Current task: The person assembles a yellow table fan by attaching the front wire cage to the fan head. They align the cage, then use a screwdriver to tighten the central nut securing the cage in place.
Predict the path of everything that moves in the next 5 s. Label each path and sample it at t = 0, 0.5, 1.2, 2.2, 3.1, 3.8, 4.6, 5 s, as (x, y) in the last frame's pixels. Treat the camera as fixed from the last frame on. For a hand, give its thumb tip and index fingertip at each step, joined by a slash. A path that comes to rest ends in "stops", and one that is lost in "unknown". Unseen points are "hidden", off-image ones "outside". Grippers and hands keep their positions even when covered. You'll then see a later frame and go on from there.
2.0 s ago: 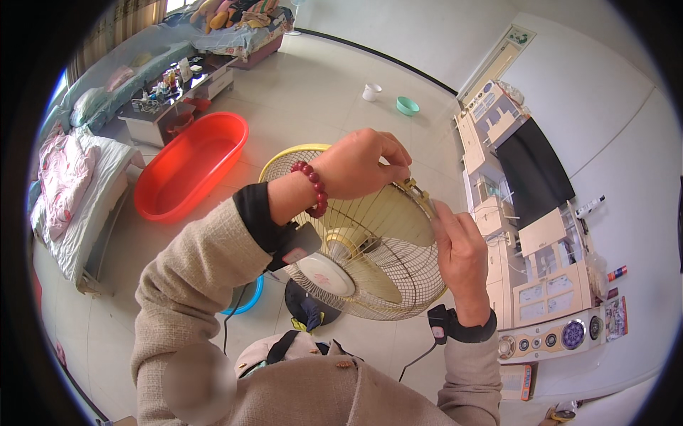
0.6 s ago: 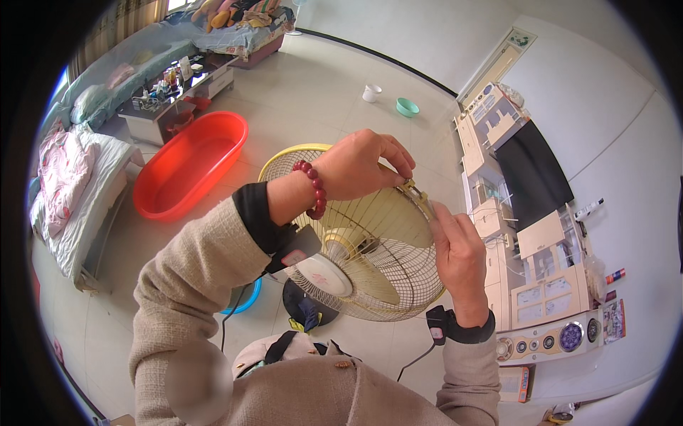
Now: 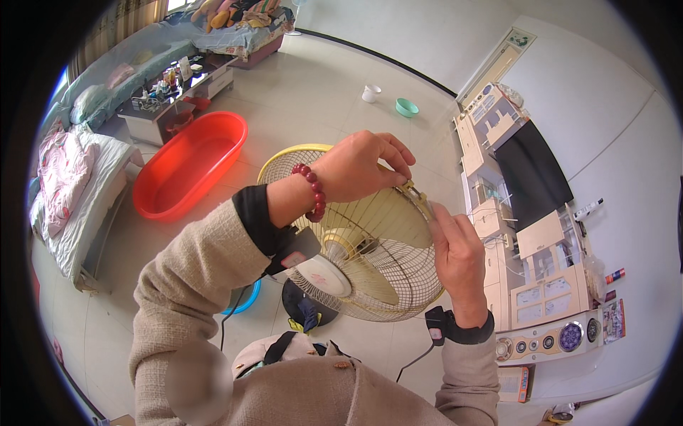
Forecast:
yellow-rimmed wire fan cage: (349, 242) (349, 242) (349, 241) (348, 242) (347, 243) (347, 243) (360, 250) (359, 252)
left hand: (398, 179)/(403, 176) (397, 177)/(401, 176) (397, 178)/(402, 176) (398, 176)/(400, 174) (395, 176)/(406, 166) (338, 320)/(343, 311) (360, 313)/(362, 305) (358, 313)/(361, 307)

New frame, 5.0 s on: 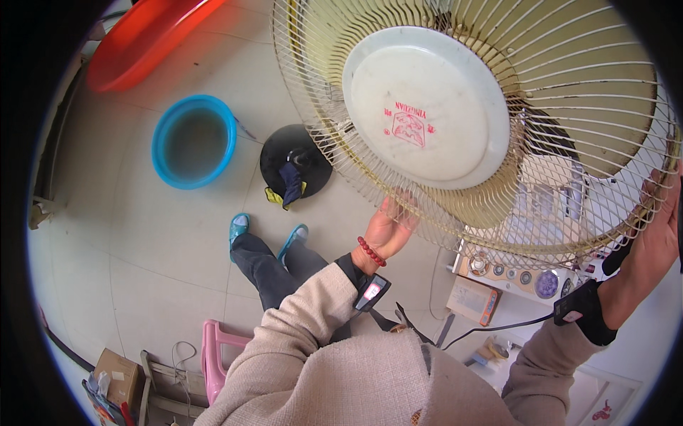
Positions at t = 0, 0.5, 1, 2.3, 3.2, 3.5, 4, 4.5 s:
yellow-rimmed wire fan cage: (454, 106) (453, 103) (461, 90) (467, 102) (467, 93) (465, 76) (456, 100) (462, 120)
thin dark screwdriver: hidden hidden hidden hidden hidden (659, 182) (637, 231) (619, 250)
left hand: (395, 200)/(399, 190) (392, 196)/(399, 185) (394, 197)/(406, 187) (322, 132)/(354, 125) (326, 126)/(354, 118) (324, 123)/(358, 115) (293, 111)/(316, 105) (270, 40)/(298, 36)
right hand: (667, 180)/(665, 158) (665, 172)/(663, 152) (667, 164)/(662, 141) (675, 196)/(673, 166) (663, 197)/(662, 175) (652, 197)/(658, 170) (621, 224)/(624, 200) (612, 236)/(614, 218)

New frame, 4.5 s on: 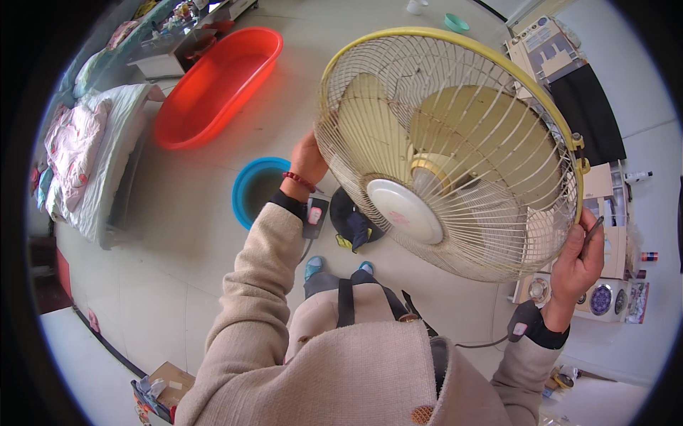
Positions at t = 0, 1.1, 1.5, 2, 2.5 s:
thin dark screwdriver: (590, 235) (608, 228) stops
left hand: (319, 125)/(337, 119) (334, 112)/(349, 111) (327, 114)/(344, 110) (330, 109)/(347, 104) (330, 108)/(342, 102)
right hand: (577, 224)/(581, 209) (595, 225)/(597, 210) (589, 227)/(590, 213) (593, 224)/(595, 210) (588, 224)/(589, 211)

